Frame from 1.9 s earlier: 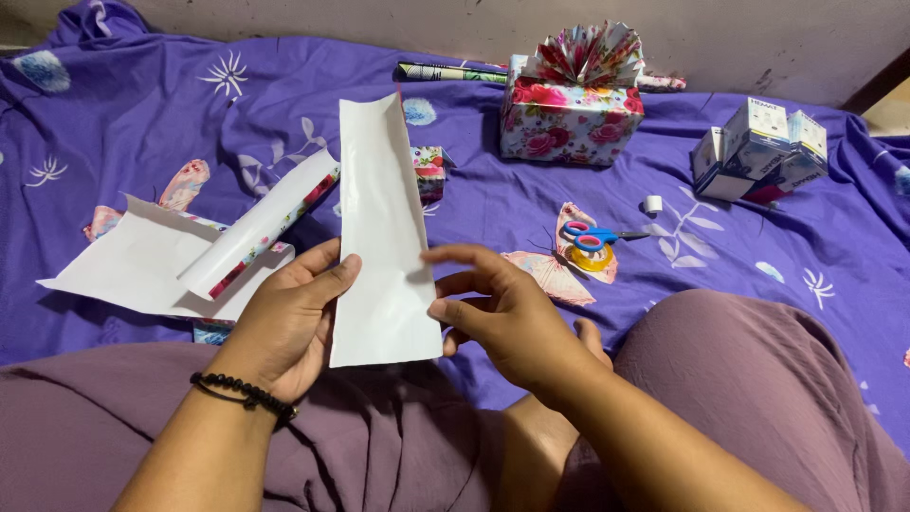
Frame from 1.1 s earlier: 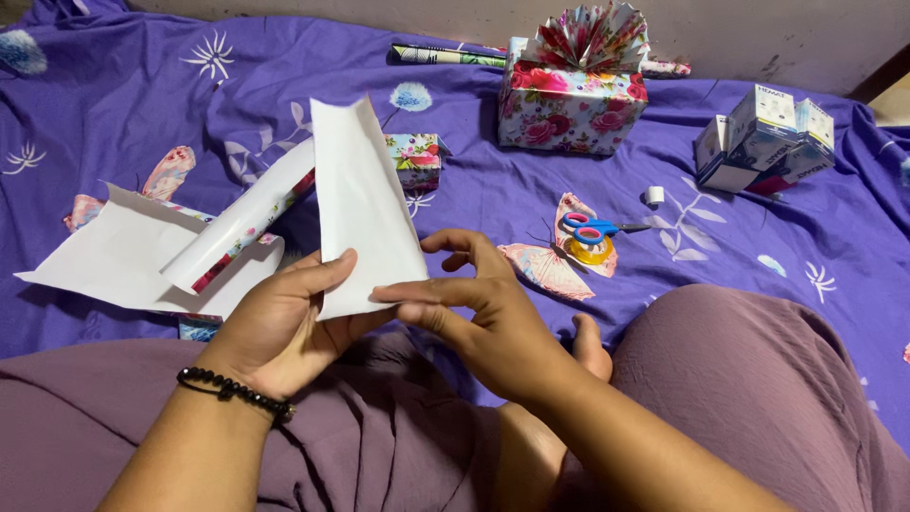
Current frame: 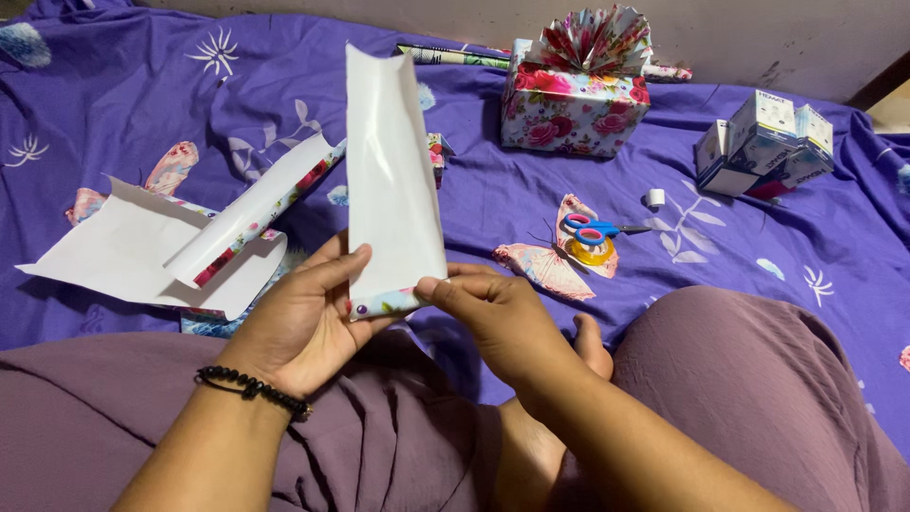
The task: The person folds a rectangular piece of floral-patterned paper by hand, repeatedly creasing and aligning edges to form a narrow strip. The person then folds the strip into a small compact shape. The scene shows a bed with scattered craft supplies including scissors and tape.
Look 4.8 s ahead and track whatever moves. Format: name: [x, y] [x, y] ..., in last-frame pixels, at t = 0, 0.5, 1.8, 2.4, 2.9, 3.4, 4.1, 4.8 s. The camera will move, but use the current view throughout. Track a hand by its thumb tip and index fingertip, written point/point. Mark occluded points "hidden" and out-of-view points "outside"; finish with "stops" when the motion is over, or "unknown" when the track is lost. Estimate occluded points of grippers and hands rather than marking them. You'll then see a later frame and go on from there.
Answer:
floral wrapping paper strip: [392, 192] [403, 177] [433, 158] [435, 212] [452, 222] [457, 235] stops
left hand: [362, 246]/[391, 226] [394, 273]/[395, 221] [412, 261]/[418, 264] [406, 260]/[417, 263] [424, 267]/[430, 275] [432, 279]/[434, 273] [439, 288]/[426, 271] [415, 280]/[387, 254]
right hand: [426, 287]/[415, 299] [433, 288]/[430, 294] [461, 266]/[464, 277] [465, 265]/[464, 274] [454, 275]/[449, 276] [455, 281]/[448, 279] [451, 281]/[446, 269] [457, 283]/[453, 276]

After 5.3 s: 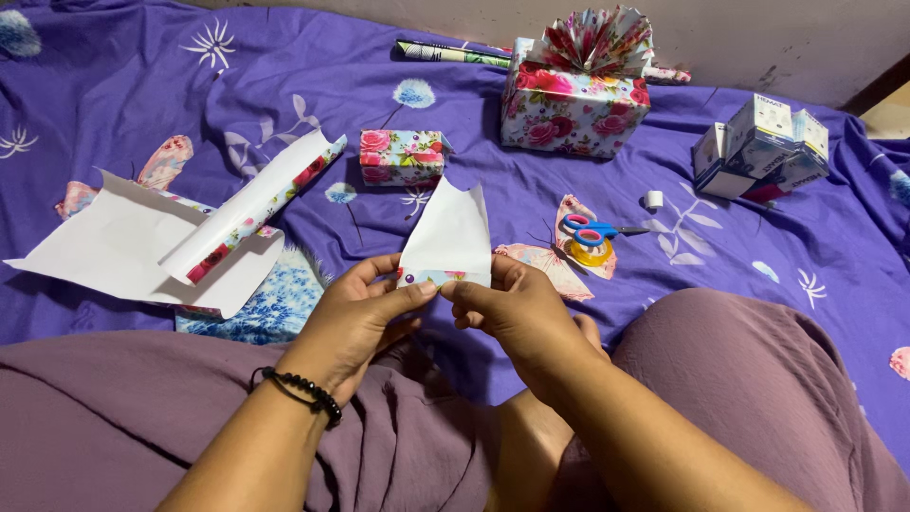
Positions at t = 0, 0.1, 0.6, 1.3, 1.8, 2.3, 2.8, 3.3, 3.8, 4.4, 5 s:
floral wrapping paper strip: [448, 238] [448, 237] [432, 238] [426, 241] [447, 240] [429, 234] [423, 231] [442, 219] [440, 223] [261, 146] [287, 80]
floral gift box with paper fan: [574, 105] [574, 105] [574, 105] [574, 105] [574, 105] [574, 105] [574, 105] [574, 105] [574, 105] [574, 105] [435, 126]
left hand: [430, 283]/[420, 261] [427, 284]/[416, 265] [409, 278]/[399, 255] [409, 271]/[403, 265] [426, 281]/[428, 276] [401, 252]/[411, 258] [411, 254]/[419, 251] [421, 270]/[427, 269] [418, 264]/[420, 266] [268, 162]/[253, 156] [291, 108]/[266, 88]
right hand: [450, 289]/[448, 283] [451, 285]/[450, 277] [452, 286]/[448, 277] [447, 289]/[438, 278] [450, 280]/[443, 277] [456, 258]/[450, 277] [442, 260]/[447, 271] [450, 261]/[446, 265] [457, 257]/[452, 252] [492, 228]/[494, 195] [501, 176]/[520, 131]

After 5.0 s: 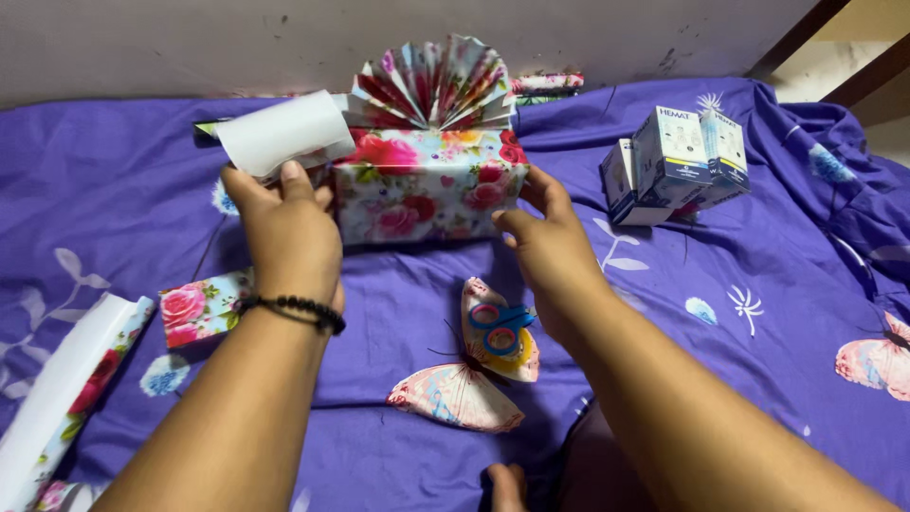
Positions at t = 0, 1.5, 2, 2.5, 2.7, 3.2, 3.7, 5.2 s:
floral wrapping paper strip: [284, 137] [394, 218] [404, 232] [364, 236] [267, 120] [405, 218] [427, 221] [427, 214]
floral gift box with paper fan: [429, 178] [428, 267] stops
left hand: [289, 163]/[264, 145] [376, 241]/[376, 224] [396, 276]/[390, 265] [354, 255]/[341, 243] [404, 278]/[397, 250] [435, 311]/[428, 284] [387, 290]/[381, 279] [414, 313]/[409, 302]
right hand: [499, 217]/[516, 169] [471, 246]/[505, 166] [459, 269]/[458, 220] [440, 281]/[437, 240] [427, 275]/[415, 233] [441, 309]/[448, 282] [457, 298]/[455, 283] [448, 314]/[439, 295]

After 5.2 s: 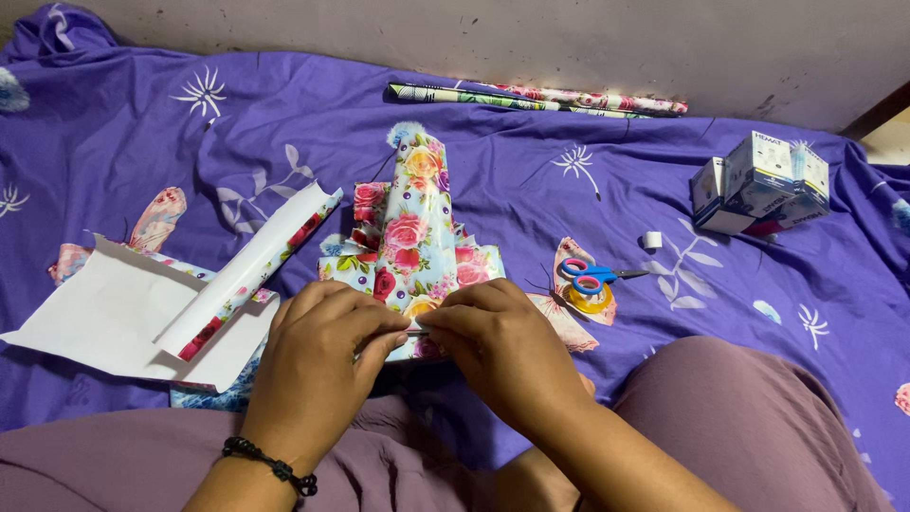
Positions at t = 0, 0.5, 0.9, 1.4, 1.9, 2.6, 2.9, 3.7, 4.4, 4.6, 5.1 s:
floral wrapping paper strip: [417, 235] [416, 237] [394, 278] [400, 254] [414, 242] [436, 165] [446, 77] [463, 164] [454, 224] stops
left hand: [401, 335]/[396, 323] [397, 333]/[387, 319] [415, 325]/[404, 296] [393, 272]/[386, 227] [387, 252]/[376, 223] [420, 167]/[411, 142] [425, 118]/[422, 95] [459, 140]/[453, 129] [448, 155]/[443, 150] [442, 157]/[440, 155] [432, 156]/[444, 146]
right hand: [435, 336]/[427, 317] [445, 330]/[443, 312] [445, 313]/[442, 291] [443, 272]/[446, 231] [439, 267]/[443, 227] [464, 176]/[461, 148] [472, 136]/[474, 102] [485, 159]/[481, 129] [504, 166]/[488, 161] [513, 169]/[488, 167] [534, 153]/[501, 176]

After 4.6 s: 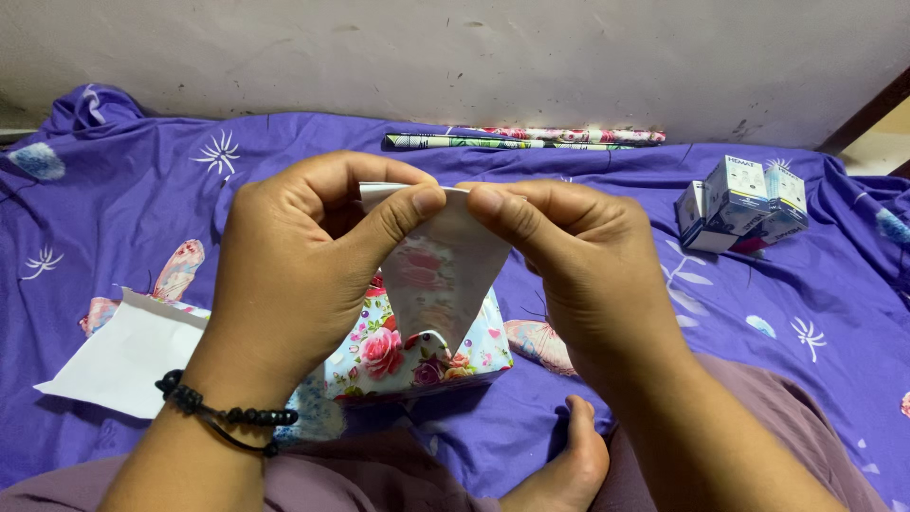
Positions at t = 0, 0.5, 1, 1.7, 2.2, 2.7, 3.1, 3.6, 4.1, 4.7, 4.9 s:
floral wrapping paper strip: [442, 256] [445, 259] [447, 257] [447, 266] [433, 222] [417, 119] [442, 142] [434, 211] [450, 169] [431, 190] [430, 210]
left hand: [426, 198]/[425, 195] [417, 198]/[428, 187] [410, 192]/[440, 186] [426, 202]/[432, 200] [380, 190]/[407, 181] [408, 209]/[404, 159] [399, 199]/[336, 131] [378, 214]/[363, 191] [413, 202]/[415, 156] [407, 211]/[392, 160] [403, 217]/[388, 181]
right hand: [491, 204]/[470, 203] [508, 188]/[483, 209] [498, 188]/[485, 186] [492, 207]/[466, 204] [487, 228]/[489, 171] [495, 195]/[486, 162] [494, 189]/[497, 153] [490, 208]/[483, 173] [491, 208]/[492, 161] [485, 217]/[481, 182] [478, 222]/[474, 190]

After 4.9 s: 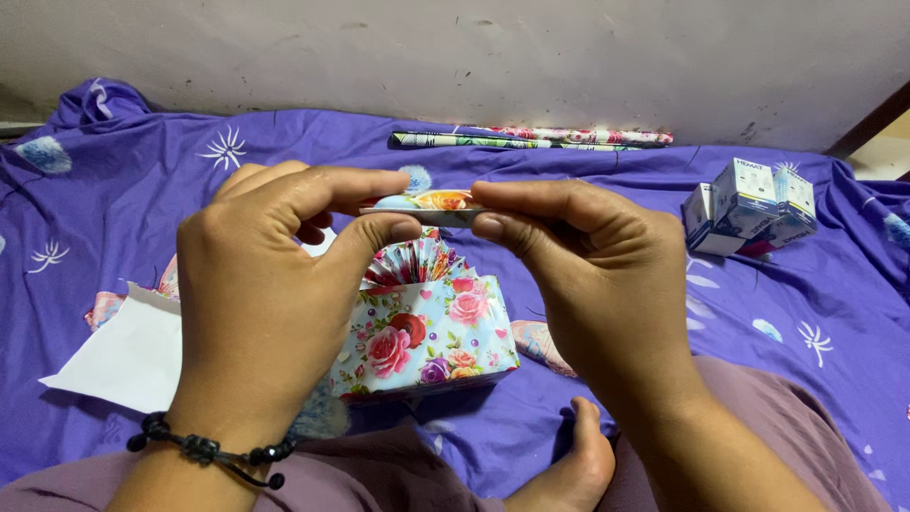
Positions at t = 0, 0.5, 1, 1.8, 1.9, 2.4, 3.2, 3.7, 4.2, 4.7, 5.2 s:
floral wrapping paper strip: [438, 209] [414, 238] [372, 314] [282, 305] [277, 307] [266, 318] [292, 309] [300, 307] [324, 310] [324, 323] [306, 329]
left hand: [411, 216]/[397, 179] [401, 236]/[375, 198] [352, 242]/[346, 219] [242, 242]/[232, 208] [236, 244]/[232, 205] [204, 211]/[222, 192] [275, 249]/[273, 181] [271, 231]/[283, 216] [295, 232]/[306, 229] [302, 242]/[298, 243] [282, 247]/[280, 245]
right hand: [486, 221]/[483, 189] [466, 229]/[463, 200] [401, 249]/[405, 219] [318, 237]/[324, 203] [315, 236]/[321, 202] [308, 228]/[310, 198] [335, 218]/[329, 195] [341, 230]/[334, 213] [343, 230]/[353, 226] [342, 253]/[343, 244] [334, 238]/[316, 231]

